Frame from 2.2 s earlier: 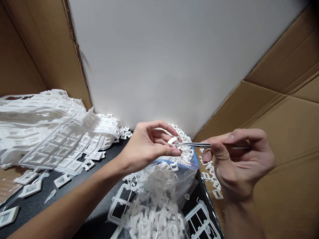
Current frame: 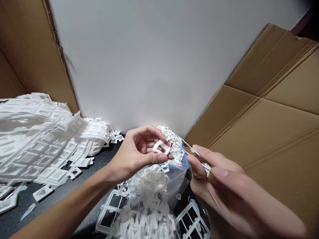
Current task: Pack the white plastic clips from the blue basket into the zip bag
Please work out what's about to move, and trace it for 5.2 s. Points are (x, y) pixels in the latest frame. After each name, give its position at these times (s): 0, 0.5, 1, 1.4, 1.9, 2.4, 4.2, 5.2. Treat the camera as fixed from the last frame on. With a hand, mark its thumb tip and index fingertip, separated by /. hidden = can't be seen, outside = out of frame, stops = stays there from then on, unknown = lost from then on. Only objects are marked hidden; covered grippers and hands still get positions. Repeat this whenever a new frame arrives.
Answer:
metal tweezers with yellow band: hidden (204, 168) (193, 175) (199, 174) (209, 153) (267, 146) (218, 160) (207, 169)
white plastic clip: (161, 148) (163, 147) (162, 142) (161, 145) (176, 174) (166, 155) (168, 152) (169, 157)
left hand: (170, 161)/(165, 142) (174, 162)/(170, 143) (176, 158)/(167, 136) (168, 148)/(164, 141) (184, 183)/(175, 172) (172, 172)/(165, 147) (180, 160)/(172, 148) (180, 164)/(183, 158)

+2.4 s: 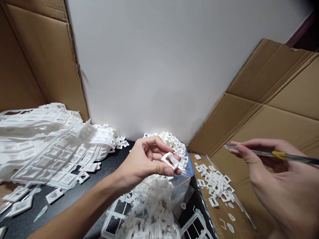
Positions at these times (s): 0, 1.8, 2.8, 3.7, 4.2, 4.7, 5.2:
metal tweezers with yellow band: (269, 154) (223, 167) (212, 176) (255, 188) (254, 177) (242, 172) (235, 167)
white plastic clip: (170, 161) (172, 158) (173, 162) (175, 165) (177, 176) (178, 179) (178, 180)
left hand: (176, 177)/(169, 153) (184, 166)/(176, 154) (184, 170)/(186, 164) (191, 179)/(173, 161) (194, 197)/(173, 170) (192, 190)/(174, 176) (191, 185)/(177, 176)
right hand: (234, 149)/(239, 145) (214, 166)/(219, 171) (206, 173)/(212, 178) (232, 189)/(227, 179) (231, 167)/(233, 171) (235, 170)/(225, 169) (232, 166)/(223, 167)

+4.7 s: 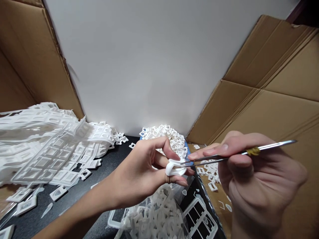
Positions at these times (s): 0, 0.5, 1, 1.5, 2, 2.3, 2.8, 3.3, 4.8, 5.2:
metal tweezers with yellow band: (237, 155) (230, 151) (247, 150) (237, 154) (236, 151) (232, 149) (234, 153) (230, 147) (227, 143) (222, 141)
white plastic clip: (176, 168) (176, 169) (174, 164) (176, 167) (171, 159) (173, 163) (175, 166) (173, 161) (175, 144) (172, 143)
left hand: (189, 177)/(171, 165) (189, 172)/(174, 165) (182, 167)/(170, 161) (186, 169)/(174, 164) (186, 173)/(169, 157) (186, 173)/(168, 159) (184, 171)/(173, 164) (181, 169)/(167, 160) (182, 149)/(185, 152) (177, 148)/(178, 156)
right hand: (230, 153)/(221, 154) (228, 150)/(219, 152) (248, 148)/(235, 152) (232, 152)/(221, 155) (240, 146)/(227, 153) (227, 144)/(219, 149) (225, 146)/(216, 152) (228, 142)/(221, 149) (224, 136)/(216, 142) (221, 132)/(211, 138)

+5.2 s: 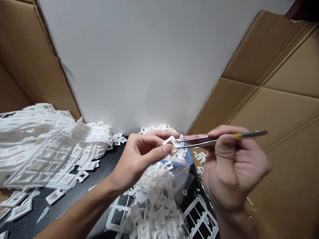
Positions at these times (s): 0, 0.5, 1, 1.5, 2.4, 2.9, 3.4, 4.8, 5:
metal tweezers with yellow band: (222, 139) (244, 143) (188, 151) (192, 152) (253, 152) (243, 143) (241, 145) (276, 151) (258, 149)
white plastic clip: (170, 143) (164, 142) (167, 143) (171, 155) (175, 162) (177, 163) (176, 161) (170, 157) (173, 159)
left hand: (176, 147)/(177, 156) (174, 146)/(173, 154) (173, 143)/(173, 155) (175, 156)/(173, 155) (181, 168)/(174, 172) (182, 167)/(178, 170) (180, 165)/(178, 168) (178, 161)/(180, 164) (180, 166)/(182, 169)
right hand: (221, 130)/(211, 136) (247, 134)/(230, 140) (172, 150)/(175, 161) (178, 149)/(189, 171) (256, 140)/(231, 151) (254, 154)/(233, 145) (214, 152)/(213, 150) (252, 160)/(247, 159) (222, 158)/(226, 155)

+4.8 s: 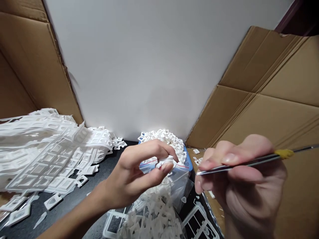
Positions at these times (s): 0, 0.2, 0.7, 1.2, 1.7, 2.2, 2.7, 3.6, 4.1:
metal tweezers with yellow band: (259, 160) (244, 157) (228, 154) (224, 151) (220, 150) (218, 151) (219, 153) (214, 151) (214, 149)
white plastic clip: (166, 163) (169, 165) (173, 174) (173, 173) (172, 173) (172, 173) (173, 177) (171, 173) (171, 174)
left hand: (173, 167)/(176, 171) (176, 172)/(178, 175) (183, 184)/(184, 185) (183, 182)/(187, 183) (182, 181)/(185, 183) (182, 184)/(184, 183) (184, 186)/(186, 186) (180, 183)/(182, 183) (179, 183)/(183, 181)
right hand: (238, 168)/(235, 166) (213, 165)/(217, 162) (213, 162)/(214, 161) (210, 162)/(208, 159) (208, 160)/(207, 158) (210, 161)/(207, 158) (210, 160)/(207, 161) (212, 156)/(208, 156) (208, 155)/(204, 156)

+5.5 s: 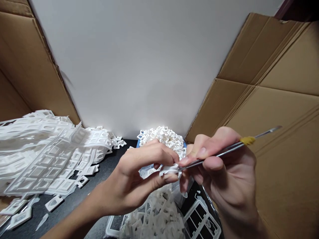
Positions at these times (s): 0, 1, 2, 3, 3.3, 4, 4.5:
metal tweezers with yellow band: (229, 149) (224, 148) (218, 146) (213, 145) (211, 145) (210, 144) (198, 143)
left hand: (176, 181)/(181, 180) (178, 188)/(180, 182) (177, 184)/(181, 181) (179, 182)/(178, 182) (179, 183)/(177, 181) (178, 181)/(177, 180) (174, 178)/(174, 177)
right hand: (214, 159)/(214, 160) (214, 162)/(211, 160) (211, 157)/(208, 156) (211, 153)/(207, 154) (207, 151)/(204, 154) (207, 150)/(203, 152) (205, 133)/(199, 150)

